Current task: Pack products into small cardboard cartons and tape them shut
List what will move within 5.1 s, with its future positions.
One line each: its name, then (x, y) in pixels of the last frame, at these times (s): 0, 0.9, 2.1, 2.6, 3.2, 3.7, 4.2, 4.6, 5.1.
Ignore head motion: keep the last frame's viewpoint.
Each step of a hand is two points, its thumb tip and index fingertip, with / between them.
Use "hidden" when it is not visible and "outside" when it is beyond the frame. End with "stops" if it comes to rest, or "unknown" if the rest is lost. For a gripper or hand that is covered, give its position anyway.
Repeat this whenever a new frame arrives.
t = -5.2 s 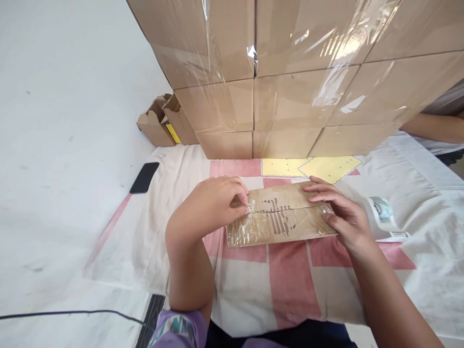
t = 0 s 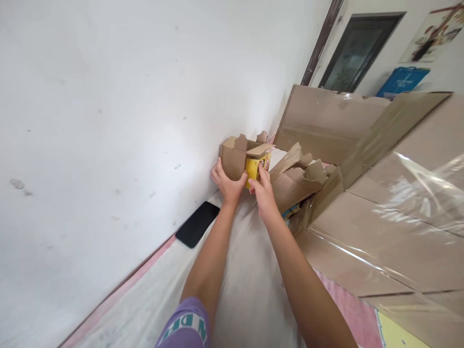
small brown cardboard carton: (238, 158) outside hidden hidden hidden hidden hidden hidden hidden
left hand: (243, 172)/(219, 158) outside/(216, 343) unknown

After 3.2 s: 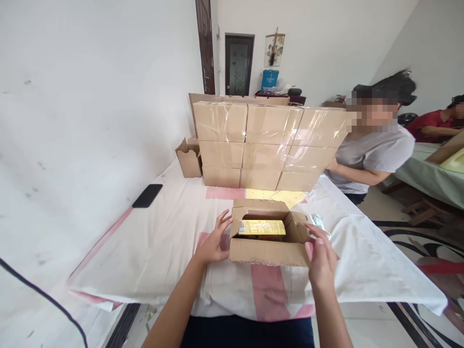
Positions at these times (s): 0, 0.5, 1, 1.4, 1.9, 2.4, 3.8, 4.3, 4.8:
small brown cardboard carton: (268, 238) (263, 234) (262, 232) (260, 231) (261, 235) (259, 233) (249, 221) stops
left hand: (237, 252)/(234, 218) (240, 250)/(236, 225) (230, 227)/(235, 222) (231, 227)/(226, 204) (231, 226)/(237, 220) (244, 227)/(244, 222) unknown
right hand: (320, 239)/(306, 231) (304, 230)/(306, 223) (302, 233)/(294, 221) (289, 227)/(293, 206) (295, 225)/(288, 224) (293, 227)/(287, 221) (333, 251)/(328, 249) (330, 249)/(326, 246) (327, 249)/(329, 240)

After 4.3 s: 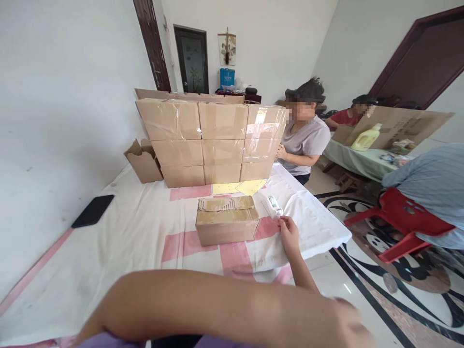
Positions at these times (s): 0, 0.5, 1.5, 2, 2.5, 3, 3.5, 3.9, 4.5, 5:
left hand: outside/(330, 347) (281, 227)/(280, 216) (270, 226)/(271, 223) (279, 219)/(277, 201) (276, 219)/(277, 200) (280, 219)/(277, 199) (281, 217)/(277, 201) (279, 218)/(277, 201) (279, 218)/(277, 201) (278, 214)/(284, 214)
right hand: (281, 220)/(279, 219) (280, 221)/(281, 214) (282, 207)/(280, 209) (282, 204)/(279, 209) (276, 207)/(277, 210) (281, 205)/(281, 209) (282, 213)/(282, 219) (279, 212)/(281, 220) stops

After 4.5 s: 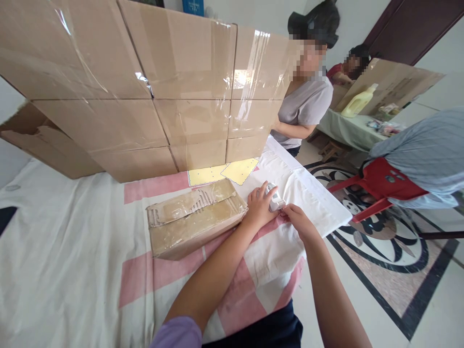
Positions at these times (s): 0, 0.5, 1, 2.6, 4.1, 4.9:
left hand: (280, 208)/(277, 188) (279, 206)/(286, 205) (280, 207)/(287, 206) (277, 208)/(279, 209) (277, 207)/(283, 207) (276, 208)/(284, 207)

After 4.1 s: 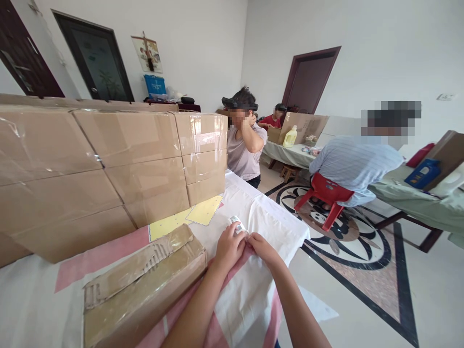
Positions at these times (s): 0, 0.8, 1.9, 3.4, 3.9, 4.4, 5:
small brown cardboard carton: (143, 288) (143, 288) (143, 288) (143, 288) (143, 288) (155, 267) (159, 268)
strip of clear tape: hidden hidden hidden (251, 244) (196, 235) (107, 293) (119, 282)
left hand: (241, 238)/(246, 237) (241, 239)/(247, 236) (241, 238)/(243, 225) (249, 247)/(251, 247) (191, 230)/(192, 233) (100, 296)/(96, 314) (111, 284)/(103, 296)
right hand: (245, 237)/(250, 243) (245, 236)/(250, 243) (244, 236)/(250, 243) (252, 247)/(248, 248) (228, 252)/(224, 239) (184, 256)/(176, 246) (184, 255)/(175, 244)

